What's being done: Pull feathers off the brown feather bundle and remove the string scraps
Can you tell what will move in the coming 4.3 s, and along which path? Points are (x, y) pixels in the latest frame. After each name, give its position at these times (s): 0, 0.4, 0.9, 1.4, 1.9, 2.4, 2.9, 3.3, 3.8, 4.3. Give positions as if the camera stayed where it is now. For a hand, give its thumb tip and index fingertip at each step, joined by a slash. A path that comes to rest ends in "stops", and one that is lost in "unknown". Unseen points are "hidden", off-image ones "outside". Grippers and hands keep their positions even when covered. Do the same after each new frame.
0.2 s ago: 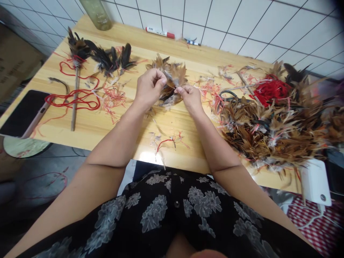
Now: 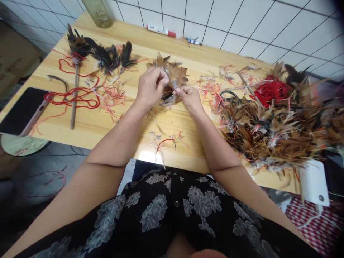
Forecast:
small bunch of brown feathers: (177, 77) (179, 76) (194, 76) (191, 73) (181, 76) (188, 76) (188, 76) (181, 78) (180, 77) (179, 76)
left hand: (171, 78)/(162, 82) (164, 71)/(156, 72) (174, 77)/(169, 74) (177, 82)/(171, 81) (175, 88)/(173, 84) (160, 85)/(158, 87) (164, 84)/(160, 82) (172, 91)/(168, 88) (178, 87)/(168, 87) (184, 88)/(169, 89)
right hand: (168, 84)/(172, 94) (172, 80)/(178, 93) (187, 75)/(185, 88) (182, 77)/(182, 86) (169, 83)/(173, 93) (180, 78)/(181, 90) (180, 80)/(180, 90) (172, 84)/(173, 91) (165, 83)/(174, 95) (165, 83)/(173, 95)

